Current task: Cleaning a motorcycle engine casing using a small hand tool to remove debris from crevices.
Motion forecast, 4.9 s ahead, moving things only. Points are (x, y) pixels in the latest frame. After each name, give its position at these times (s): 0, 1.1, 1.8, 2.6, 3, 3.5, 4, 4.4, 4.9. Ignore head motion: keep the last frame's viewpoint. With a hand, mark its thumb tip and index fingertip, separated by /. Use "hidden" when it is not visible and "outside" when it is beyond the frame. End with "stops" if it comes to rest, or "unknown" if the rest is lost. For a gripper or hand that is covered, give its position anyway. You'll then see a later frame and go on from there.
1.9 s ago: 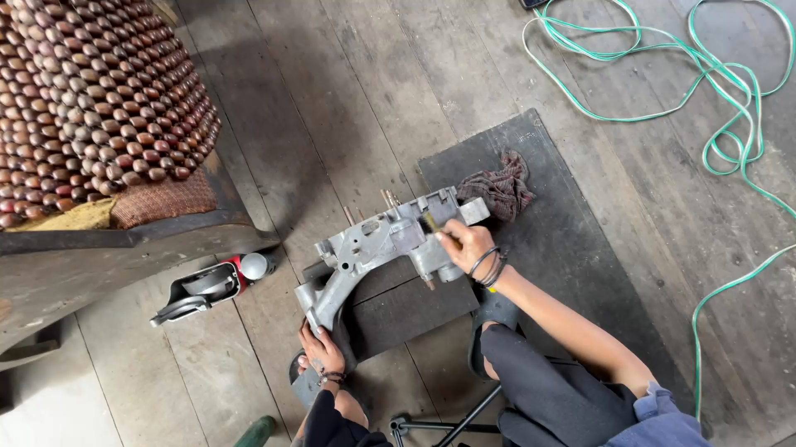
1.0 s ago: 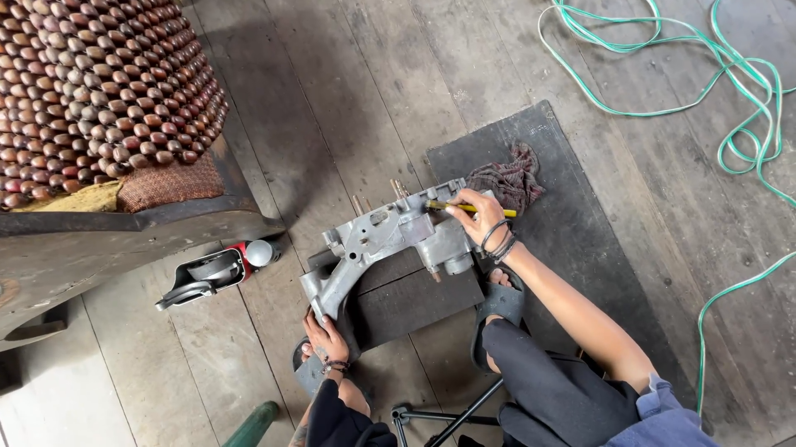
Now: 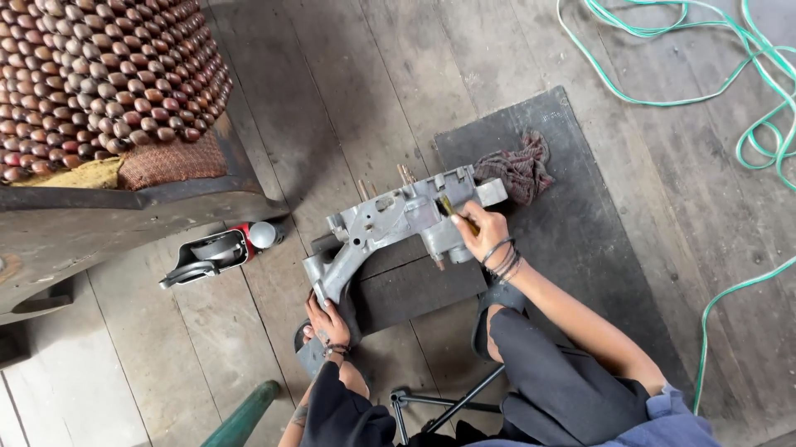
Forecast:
yellow-handled wire brush: (470, 227) (478, 229) (470, 234) (489, 213) (466, 191) (473, 187) (493, 203) (488, 211) (460, 200)
right hand: (454, 217)/(464, 222) (465, 204)/(467, 208) (455, 214)/(462, 217) (469, 209)/(472, 210) (447, 191)/(448, 190) (445, 188)/(451, 188) (471, 203)/(479, 201) (469, 208)/(474, 210) (422, 228)/(440, 215)

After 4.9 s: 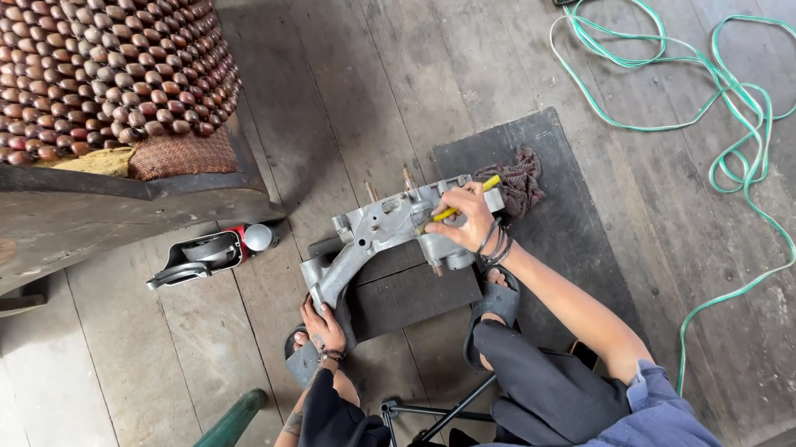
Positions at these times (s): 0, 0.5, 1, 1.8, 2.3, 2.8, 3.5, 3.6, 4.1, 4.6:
yellow-handled wire brush: (458, 204) (453, 204) (461, 200) (502, 183) (438, 175) (315, 197) (326, 202) (321, 212) (328, 207) (310, 215)
silver motorcycle engine casing: (400, 225) (398, 228) (396, 236) (401, 237) (446, 320) (446, 320) (395, 273) (396, 275) (400, 265) (400, 269)
left hand: (323, 304)/(314, 293) (322, 306)/(315, 295) (325, 310)/(316, 298) (334, 285)/(305, 276) (414, 131)/(427, 145) (321, 190)/(315, 187) (340, 188)/(344, 159) (341, 200)/(349, 169) (342, 198)/(362, 164) (333, 206)/(355, 179)
right hand: (420, 230)/(438, 218) (413, 234)/(432, 219) (409, 229)/(434, 216) (478, 193)/(476, 184) (437, 194)/(444, 189) (451, 206)/(458, 200) (388, 174)/(403, 144) stops

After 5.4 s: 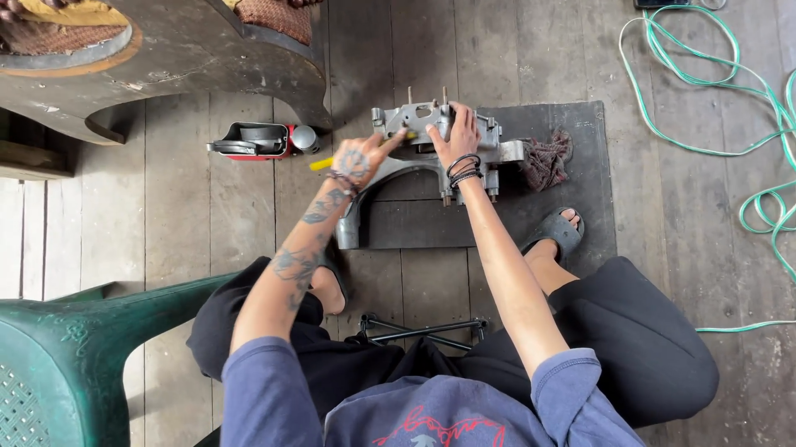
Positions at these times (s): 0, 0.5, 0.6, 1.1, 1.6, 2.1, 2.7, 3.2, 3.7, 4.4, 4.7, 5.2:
yellow-handled wire brush: (363, 150) (362, 148) (371, 144) (379, 143) (360, 148) (370, 161) (356, 173) (376, 126) (414, 87) (481, 132) (467, 120) (481, 111)
silver motorcycle engine casing: (420, 156) (419, 157) (419, 155) (421, 155) (420, 157) (419, 154) (430, 152) (424, 148) (432, 134) (433, 150) (436, 155) (437, 161)
left hand: (383, 147)/(404, 131) (382, 145)/(404, 130) (391, 139)/(412, 124) (399, 138)/(417, 123) (379, 143)/(397, 129) (386, 155)/(405, 139) (371, 164)/(383, 140) (371, 123)/(373, 86) (417, 75)/(386, 44) (405, 140)/(396, 106) (411, 148)/(397, 107) (407, 154)/(392, 103)
right hand: (426, 127)/(448, 104) (429, 126)/(450, 103) (430, 125)/(450, 102) (432, 124)/(453, 102) (430, 126)/(451, 104) (429, 123)/(444, 104) (421, 119)/(439, 102) (426, 108)/(438, 97) (405, 106)/(413, 91) (472, 133)/(476, 132) (463, 120)/(472, 124) (459, 112)/(476, 114)

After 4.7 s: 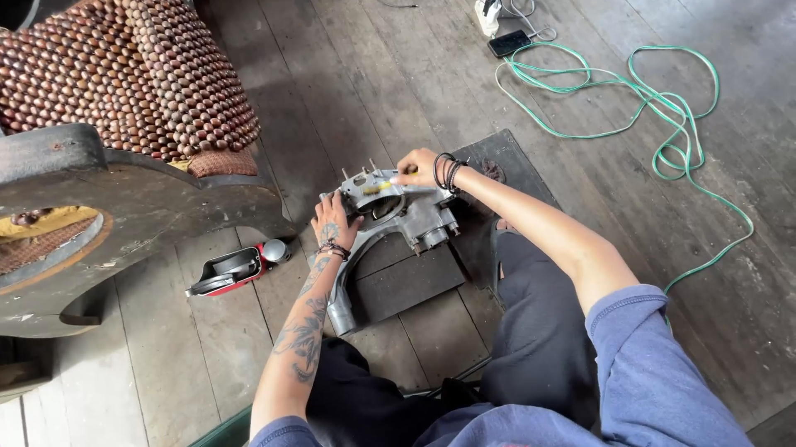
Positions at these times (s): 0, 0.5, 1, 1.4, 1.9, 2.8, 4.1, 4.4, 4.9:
yellow-handled wire brush: (398, 181) (407, 170) (391, 181) (390, 180) (396, 182) (423, 182) (426, 206) (416, 201) (443, 199)
left hand: (363, 221)/(338, 193) (362, 227)/(333, 191) (359, 225)/(339, 194) (361, 225)/(343, 198) (363, 234)/(342, 189) (364, 235)/(354, 199) (358, 237)/(334, 188) stops
right hand: (395, 182)/(404, 182) (389, 177)/(404, 174) (371, 194)/(387, 185) (371, 194)/(387, 186) (379, 197)/(392, 186) (399, 193)/(417, 188) (424, 198)/(425, 211) (412, 194)/(415, 204) (441, 191)/(446, 207)

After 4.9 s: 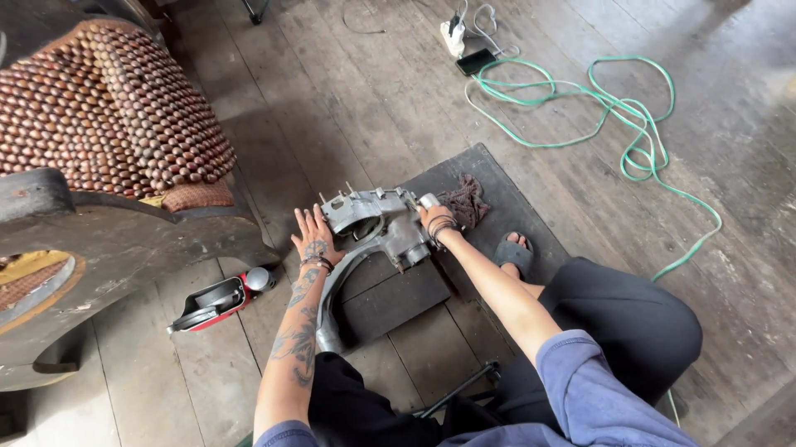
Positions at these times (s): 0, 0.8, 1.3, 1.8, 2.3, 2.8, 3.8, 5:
yellow-handled wire brush: (424, 214) (405, 211) (415, 208) (413, 205) (412, 211) (410, 218) (410, 206) (446, 215)
right hand: (421, 206)/(428, 221) (400, 205)/(409, 216) (410, 203)/(420, 214) (407, 198)/(415, 208) (404, 204)/(414, 214) (404, 211)/(412, 222) (413, 211)/(410, 201) (451, 199)/(461, 197)

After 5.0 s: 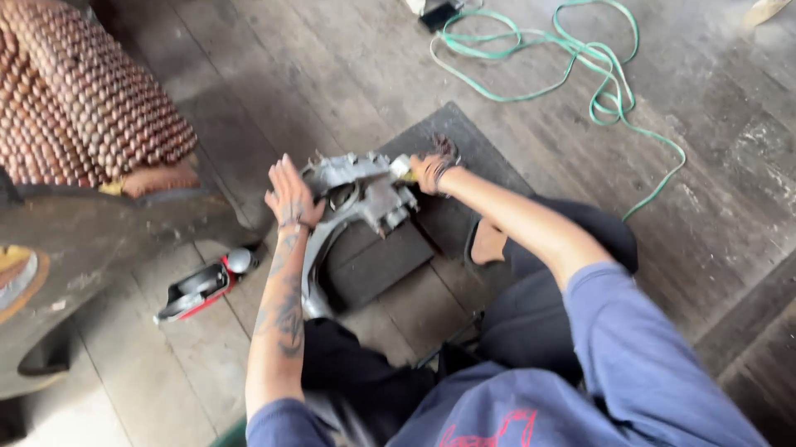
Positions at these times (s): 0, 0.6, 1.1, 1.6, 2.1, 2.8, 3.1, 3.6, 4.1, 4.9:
yellow-handled wire brush: (420, 175) (471, 144) (412, 161) (405, 167) (413, 174) (399, 189) (401, 196) (407, 185) stops
silver motorcycle engine casing: (351, 205) (353, 226) (349, 205) (336, 196) (330, 194) (334, 189) (336, 191) (340, 195) stops
left hand: (324, 207)/(283, 164) (310, 225)/(297, 193) (342, 178)/(327, 161) (329, 167)/(323, 164) (318, 159)/(323, 161) (320, 157)/(321, 159) (321, 159)/(317, 159) (325, 167)/(321, 163) stops
right hand: (425, 159)/(435, 156) (452, 147)/(455, 145) (386, 165)/(400, 165) (382, 173)/(399, 174) (388, 173)/(401, 173) (386, 179)/(397, 180) (381, 184)/(392, 185) (390, 175)/(400, 177) (387, 180)/(397, 182) (389, 181)/(401, 185)

